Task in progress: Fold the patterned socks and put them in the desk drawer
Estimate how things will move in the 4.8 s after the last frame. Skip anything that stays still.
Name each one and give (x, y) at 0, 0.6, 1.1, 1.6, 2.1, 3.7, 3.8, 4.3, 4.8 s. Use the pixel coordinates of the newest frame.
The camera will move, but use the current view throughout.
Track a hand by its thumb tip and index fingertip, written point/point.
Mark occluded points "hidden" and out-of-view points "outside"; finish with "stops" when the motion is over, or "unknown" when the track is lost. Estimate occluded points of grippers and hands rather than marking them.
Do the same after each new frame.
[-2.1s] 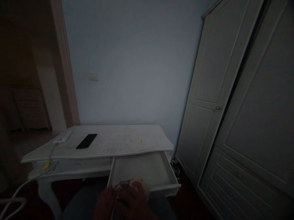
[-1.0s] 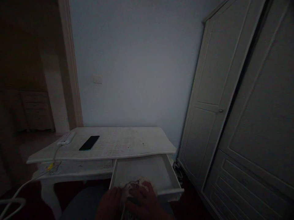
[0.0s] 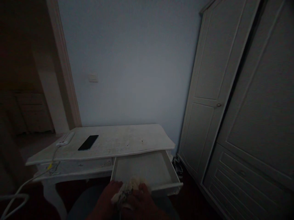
cream patterned cloth: (129, 193) (171, 184) (146, 175) (167, 172) (150, 175) (104, 188) (116, 180) (159, 177) (121, 184)
white desk drawer: (144, 173) (143, 173) (142, 166) (141, 168) (139, 171) hidden (143, 166) stops
left hand: (121, 198)/(125, 194) (125, 194)/(127, 188) (126, 182)/(127, 179) (128, 181)/(127, 179) (111, 186)/(110, 182) unknown
right hand: (124, 208)/(122, 209) (170, 195)/(170, 186) (146, 184)/(143, 182) (170, 178)/(166, 170) (154, 181)/(149, 166) (104, 193)/(104, 185) (117, 192)/(116, 188) (159, 192)/(158, 182) (114, 197)/(115, 186)

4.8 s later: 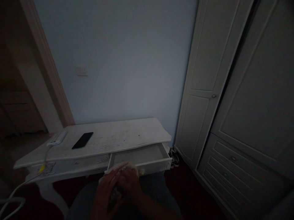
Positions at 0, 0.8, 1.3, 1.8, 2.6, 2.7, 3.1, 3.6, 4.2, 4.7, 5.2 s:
cream patterned cloth: (119, 178) (122, 178) (116, 179) (127, 180) (145, 180) (146, 180) (150, 175) (112, 181) (118, 185) (136, 191) (118, 165)
white desk drawer: (139, 159) (140, 159) (139, 159) (139, 160) (136, 161) (137, 161) (136, 161) (136, 161) (138, 161) (140, 165) (139, 165)
left hand: (119, 192)/(118, 173) (125, 187)/(125, 174) (110, 182)/(114, 170) unknown
right hand: (113, 191)/(113, 180) (133, 168)/(134, 167) (137, 168)/(136, 167) (137, 168)/(135, 166) (160, 163)/(154, 164) (160, 163)/(154, 164) (161, 163)/(155, 164) (154, 163)/(156, 164) (156, 157)/(157, 162) (161, 161)/(162, 167) (160, 162)/(160, 168)

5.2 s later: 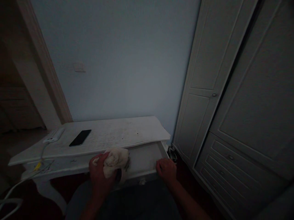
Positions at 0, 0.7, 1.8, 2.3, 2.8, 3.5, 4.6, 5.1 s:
cream patterned cloth: (115, 163) (120, 166) (117, 169) (147, 163) (117, 168) (143, 159) (143, 162) (114, 166)
left hand: (115, 164)/(109, 153) (112, 179)/(118, 168) (115, 182)/(117, 179) (116, 181)/(117, 180) (114, 181)/(115, 179) (115, 181)/(115, 180) (128, 179)/(126, 179) (127, 184)/(127, 184)
right hand: (158, 160)/(158, 166) (118, 177)/(118, 168) (116, 178)/(112, 171) (152, 169)/(149, 165) (119, 179)/(116, 167) (144, 158)/(140, 150) (148, 170)/(142, 157) (110, 172)/(110, 160)

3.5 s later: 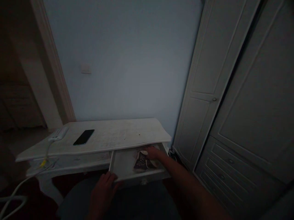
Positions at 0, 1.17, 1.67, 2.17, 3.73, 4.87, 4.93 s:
cream patterned cloth: (144, 161) (144, 164) (116, 167) (100, 184) (164, 158) (139, 181) (129, 185)
left hand: (117, 181)/(117, 181) (130, 180)/(128, 180) (129, 185)/(128, 185) unknown
right hand: (146, 159)/(141, 151) (149, 172)/(144, 158) (112, 172)/(113, 160) (104, 182)/(101, 170) (167, 151)/(164, 148) (143, 190)/(139, 174) (133, 194)/(130, 176)

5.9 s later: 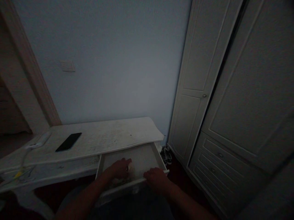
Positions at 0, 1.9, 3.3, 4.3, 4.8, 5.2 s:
cream patterned cloth: (125, 174) (117, 173) (124, 176) (138, 168) (154, 165) (145, 169)
left hand: (129, 173)/(130, 163) (114, 181)/(123, 165) (119, 185)/(126, 177) (144, 173)/(143, 168) (163, 165)/(162, 162) unknown
right hand: (146, 183)/(146, 179) (140, 184)/(143, 178) (140, 183)/(143, 178) (152, 178)/(155, 161) (154, 177)/(159, 157) (154, 179)/(158, 158)

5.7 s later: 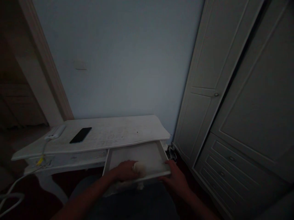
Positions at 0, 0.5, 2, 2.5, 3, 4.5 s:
cream patterned cloth: (137, 171) (144, 176) (116, 181) (159, 173) (142, 176) (124, 168)
left hand: (137, 177)/(140, 174) (148, 183)/(148, 169) (119, 184)/(122, 170) (165, 181)/(163, 166) (147, 177)/(144, 167) (130, 158)/(126, 156)
right hand: (161, 176)/(164, 164) (160, 178)/(163, 158) (159, 178)/(162, 162) (163, 173)/(163, 157) (159, 178)/(164, 155) (158, 178)/(162, 158)

